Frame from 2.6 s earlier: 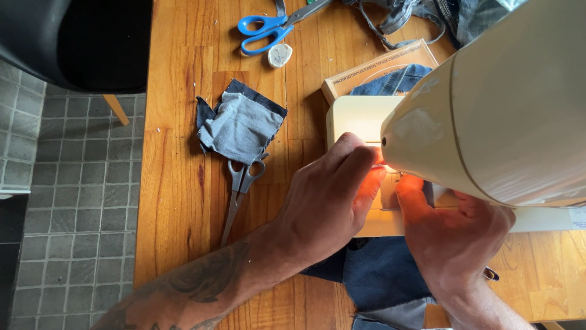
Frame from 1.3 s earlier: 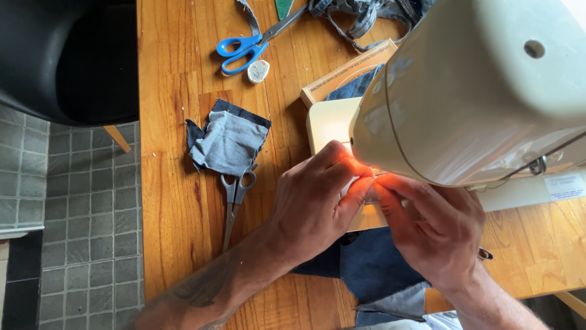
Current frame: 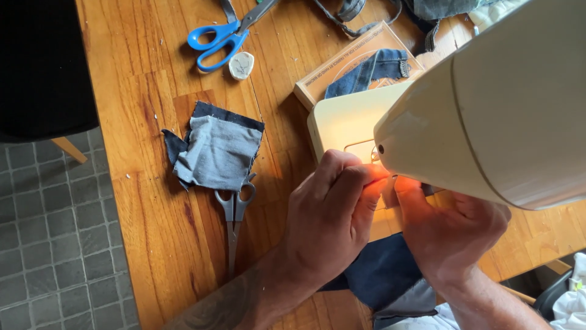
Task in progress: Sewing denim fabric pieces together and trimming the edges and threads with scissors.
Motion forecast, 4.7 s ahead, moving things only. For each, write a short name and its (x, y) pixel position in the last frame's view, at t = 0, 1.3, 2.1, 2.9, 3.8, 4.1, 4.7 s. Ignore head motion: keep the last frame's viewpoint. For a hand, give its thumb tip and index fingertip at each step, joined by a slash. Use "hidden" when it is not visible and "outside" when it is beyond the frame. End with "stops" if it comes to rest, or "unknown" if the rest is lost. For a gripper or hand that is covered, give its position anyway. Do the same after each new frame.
dark sewing thread: hidden hidden hidden hidden (527, 294) outside (537, 262)
left hand: (380, 187)/(375, 177) (383, 186)/(375, 178) (380, 186)/(378, 177) (382, 187)/(377, 177) outside/(492, 312) outside outside/(564, 327)
right hand: (417, 175)/(422, 207) (416, 175)/(417, 204) (416, 177)/(421, 209) (424, 173)/(429, 214) outside outside outside

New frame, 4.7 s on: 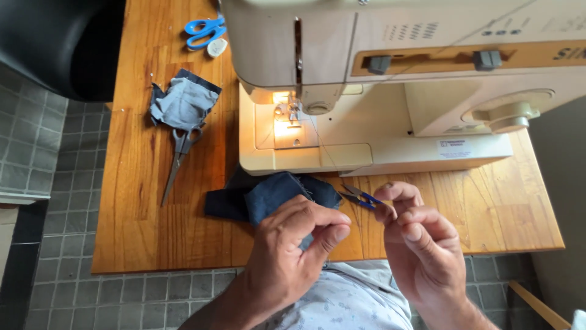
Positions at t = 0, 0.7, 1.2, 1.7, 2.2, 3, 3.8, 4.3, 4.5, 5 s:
blue thread snips: (364, 199) (364, 199) (390, 214) (388, 246) (387, 228) (401, 228) (422, 214) stops
dark sewing thread: (337, 172) (330, 175) (327, 188) (329, 179) (328, 177) (327, 175) hidden hidden hidden hidden
left hand: (347, 227)/(344, 223) (386, 236)/(381, 231) (379, 245)/(375, 243) (380, 234)/(378, 232) (380, 230)/(380, 226) (379, 228)/(380, 224) (328, 245)/(333, 239) (258, 158)/(265, 159) (257, 141)/(261, 144) (246, 76)/(252, 72)
right hand: (410, 230)/(405, 222) (389, 215)/(385, 199) (386, 223)/(389, 205) (389, 265)/(371, 247) (393, 248)/(376, 237) (403, 244)/(389, 220) (324, 260)/(325, 178) (274, 166)/(274, 163) (278, 150)/(281, 146) (300, 121)/(297, 117)

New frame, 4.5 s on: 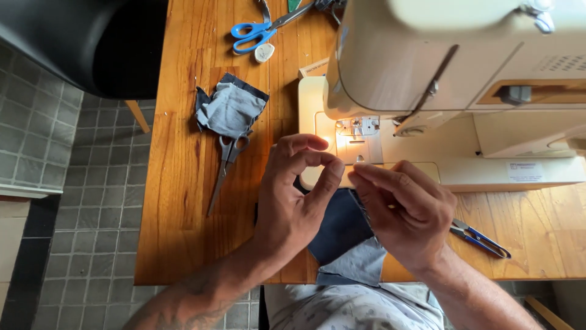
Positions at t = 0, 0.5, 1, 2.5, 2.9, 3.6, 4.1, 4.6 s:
left hand: (338, 165)/(337, 167) (325, 95)/(328, 90) (318, 109)/(326, 90) (316, 103)/(326, 88) (314, 103)/(326, 86) (313, 102)/(325, 84) (324, 117)/(320, 109) (342, 132)/(339, 129)
right hand: (354, 174)/(359, 170) (368, 142)/(370, 138) (380, 155)/(380, 165) (377, 152)/(381, 178) (383, 154)/(382, 174) (385, 157)/(384, 175) (381, 149)/(385, 160) (360, 150)/(369, 147)

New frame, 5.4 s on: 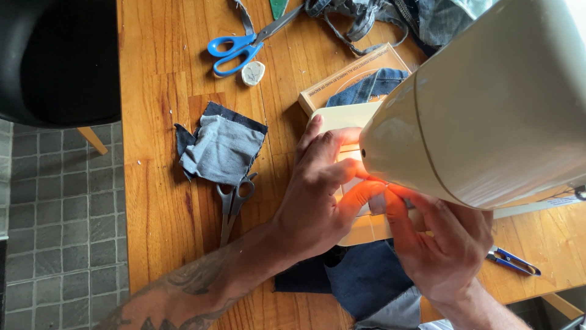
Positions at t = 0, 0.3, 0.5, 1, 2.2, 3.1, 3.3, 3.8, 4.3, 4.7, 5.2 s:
left hand: (378, 180)/(368, 180) (364, 171)/(354, 172) (362, 171)/(353, 172) (363, 172)/(356, 171) (367, 173)/(358, 171) (367, 173)/(358, 172) (366, 173)/(356, 173) (367, 173)/(358, 172) stops
right hand: (397, 190)/(400, 194) (407, 192)/(414, 211) (402, 189)/(406, 209) (402, 192)/(415, 217) (398, 194)/(416, 216) (395, 191)/(411, 214) (398, 191)/(412, 213) (396, 193)/(411, 214) (395, 193)/(411, 214) (397, 192)/(411, 215) (397, 192)/(402, 216)

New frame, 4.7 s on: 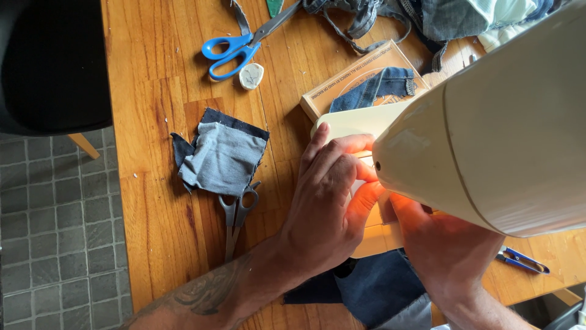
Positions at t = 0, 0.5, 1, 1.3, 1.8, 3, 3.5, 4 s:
left hand: (376, 181)/(369, 181) (378, 181)/(372, 178) (384, 176)/(377, 181) (383, 170)/(390, 187) (385, 182)/(387, 180) (416, 194)/(386, 165) (405, 204)/(378, 182) (396, 191)/(364, 201)
right hand: (406, 197)/(422, 222) (407, 197)/(413, 223) (424, 202)/(427, 216) (426, 210)/(459, 232) (427, 203)/(456, 238) (438, 209)/(457, 233) (434, 208)/(455, 231) (439, 203)/(426, 199)

